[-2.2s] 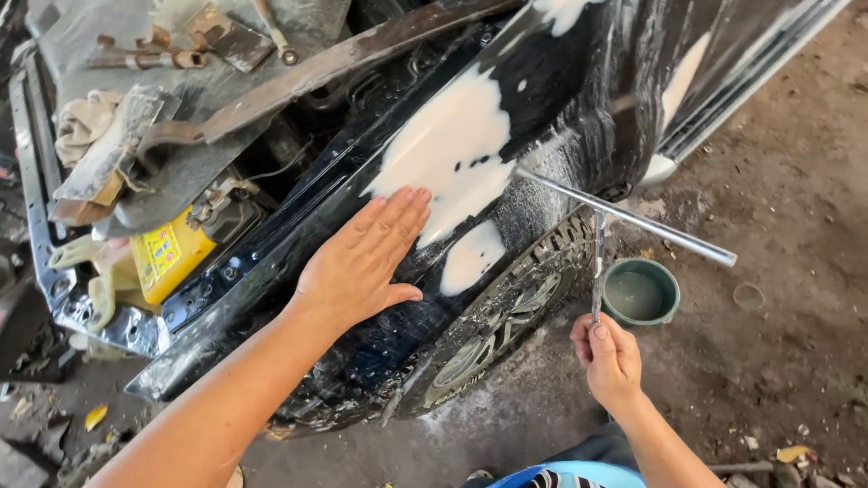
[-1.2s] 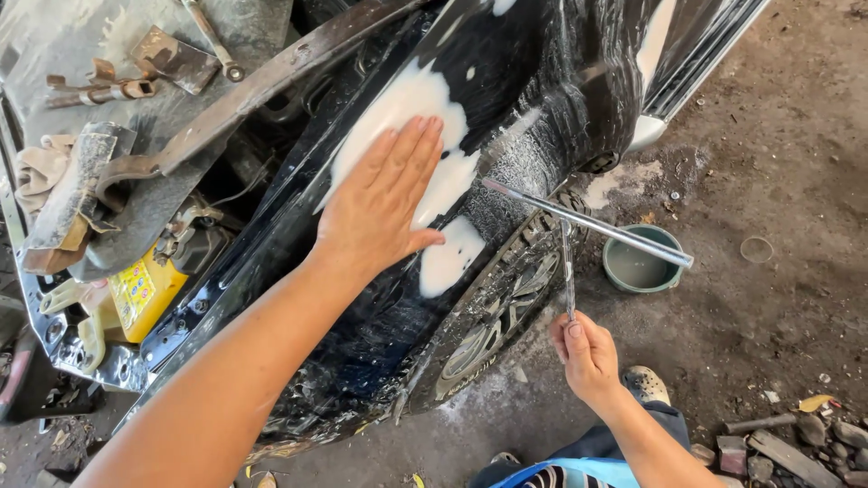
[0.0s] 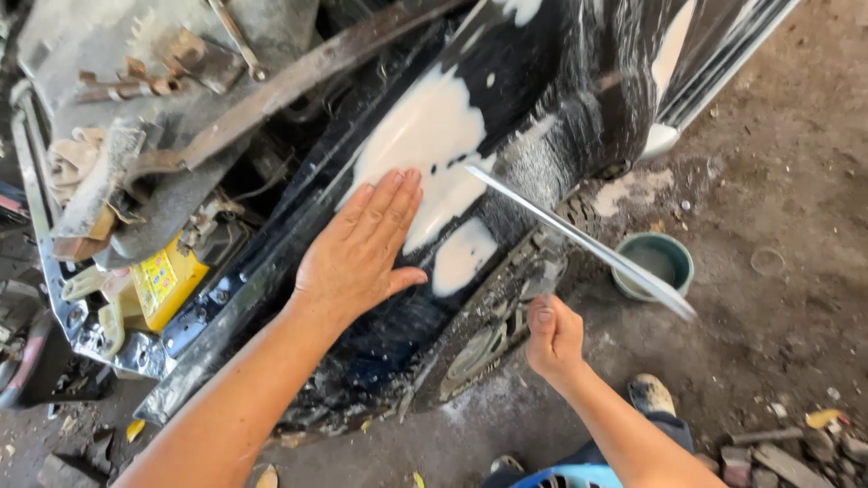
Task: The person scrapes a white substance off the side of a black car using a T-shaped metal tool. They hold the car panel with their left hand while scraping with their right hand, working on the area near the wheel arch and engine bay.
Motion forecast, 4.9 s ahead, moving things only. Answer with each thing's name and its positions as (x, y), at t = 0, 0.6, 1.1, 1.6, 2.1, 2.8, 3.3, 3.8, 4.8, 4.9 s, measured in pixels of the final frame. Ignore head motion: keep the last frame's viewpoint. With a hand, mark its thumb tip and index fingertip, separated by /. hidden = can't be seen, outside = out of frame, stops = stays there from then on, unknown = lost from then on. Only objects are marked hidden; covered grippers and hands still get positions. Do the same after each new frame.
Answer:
T-shaped metal tool: (559, 228) (517, 224) (618, 301) (537, 264) (583, 251) (612, 198) (585, 197) (592, 189) (548, 186) (552, 188)
left hand: (425, 278)/(415, 186) (425, 280)/(412, 189) (426, 273)/(406, 188) (424, 272)/(399, 190) (425, 272)/(399, 193) (482, 236)/(485, 132) (419, 271)/(407, 167) (431, 259)/(422, 150) (412, 274)/(409, 173) (411, 271)/(412, 173)
right hand: (545, 312)/(533, 321) (527, 307)/(527, 321) (544, 324)/(529, 326) (518, 306)/(513, 311) (533, 301)/(523, 310) (563, 307)/(546, 315) (558, 309)/(543, 320) (560, 310)/(542, 319) (543, 309)/(525, 321) (544, 310)/(526, 321)

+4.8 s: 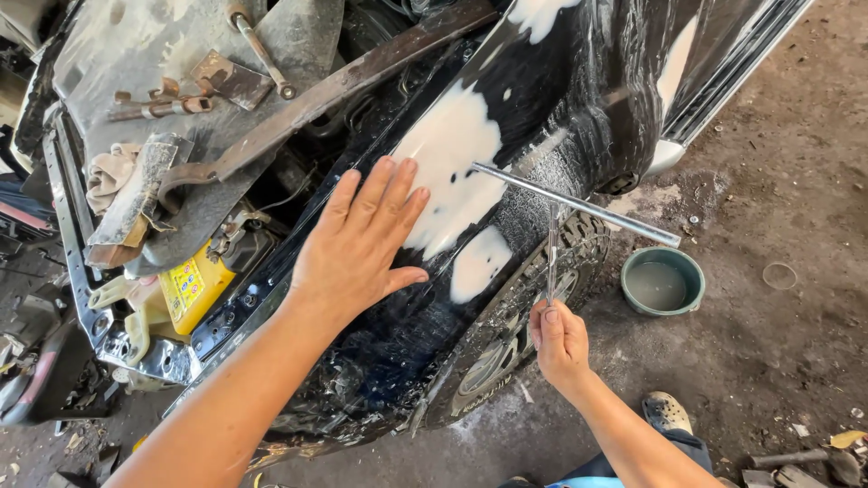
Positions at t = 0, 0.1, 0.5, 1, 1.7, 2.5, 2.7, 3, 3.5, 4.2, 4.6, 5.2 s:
T-shaped metal tool: (553, 195) (557, 197) (564, 193) (632, 277) (656, 313) (528, 231) (535, 262) (562, 284) (605, 270) (498, 240) (489, 240) (500, 206)
left hand: (427, 278)/(424, 183) (425, 276)/(426, 182) (455, 237)/(457, 142) (434, 277)/(427, 187) (429, 271)/(421, 185) (457, 320)/(453, 235) stops
right hand: (552, 313)/(535, 326) (553, 314)/(535, 325) (554, 312)/(536, 322) (557, 331)/(540, 334) (537, 306)/(529, 314) (534, 307)/(527, 319) (525, 310)/(520, 317) (521, 306)/(516, 317) (530, 303)/(524, 309) (521, 305)/(518, 314) (515, 300)/(516, 313) (518, 291)/(518, 304)

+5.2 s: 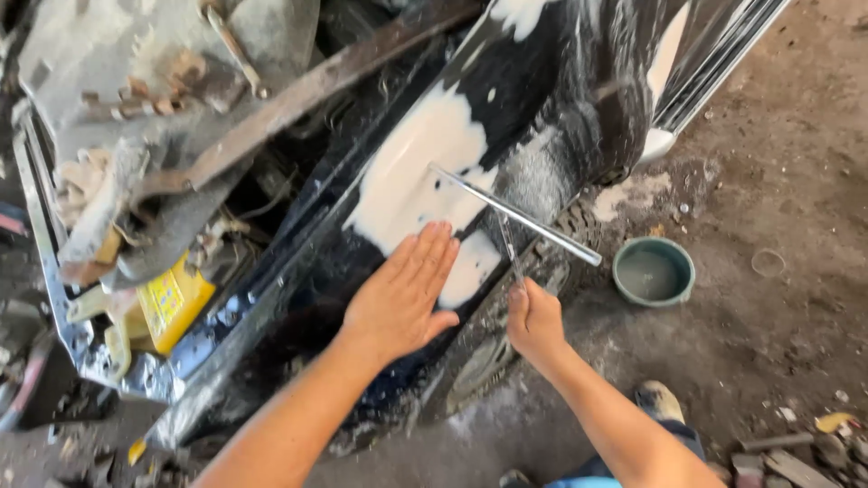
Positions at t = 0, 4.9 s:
T-shaped metal tool: (499, 206) (378, 134)
left hand: (457, 326)/(450, 245) (449, 98)/(416, 155)
right hand: (516, 295)/(516, 307) (564, 37)/(520, 47)

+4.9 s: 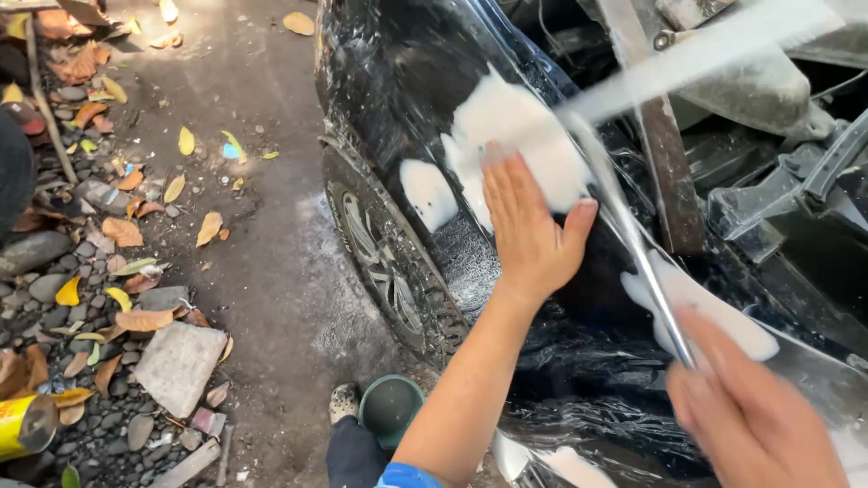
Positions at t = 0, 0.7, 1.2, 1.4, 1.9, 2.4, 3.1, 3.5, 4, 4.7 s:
T-shaped metal tool: (572, 117) (378, 54) (399, 40) (412, 66) (405, 111) (260, 160) (299, 157) (297, 166) (375, 138) (419, 176)
left hand: (582, 192)/(501, 140) (589, 254)/(502, 183) (537, 221)/(449, 168) (549, 264)/(464, 205) (512, 185)/(433, 150) (534, 244)/(452, 194) (533, 237)/(450, 192) (529, 231)/(446, 191) stops
right hand: (692, 397)/(689, 331) (649, 130)/(581, 86) (697, 82)/(663, 89) (727, 101)/(702, 118) (704, 160)/(656, 134) (659, 185)/(546, 164) (682, 166)/(556, 150) (691, 152)/(571, 151) (657, 140)/(543, 120) (690, 208)/(636, 190)

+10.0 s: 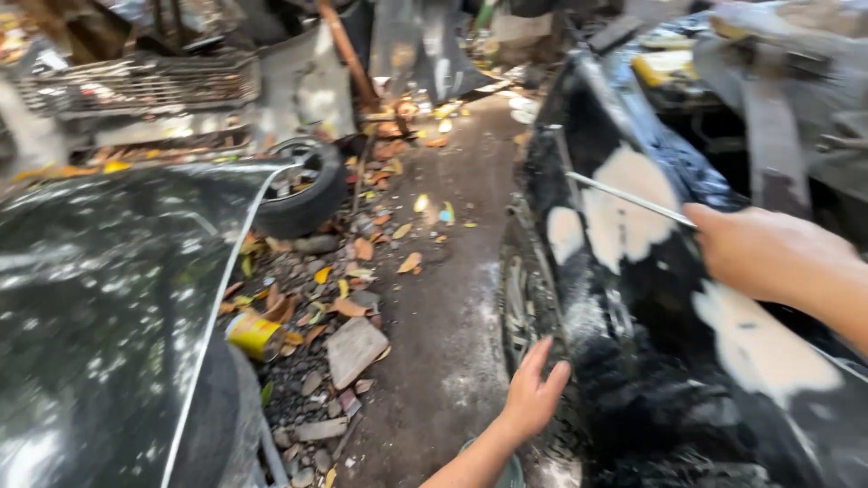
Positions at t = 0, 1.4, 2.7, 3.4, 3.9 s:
T-shaped metal tool: (571, 176) (634, 128) (637, 150) (651, 159) (620, 140)
left hand: (565, 367)/(546, 339) (627, 251)/(593, 219) (626, 261)/(590, 217) (644, 286)/(601, 239) (613, 263)/(582, 222)
right hand: (710, 240)/(697, 220) (673, 237)/(668, 222) (654, 214)/(648, 202) (670, 229)/(667, 214) (669, 286)/(670, 267)

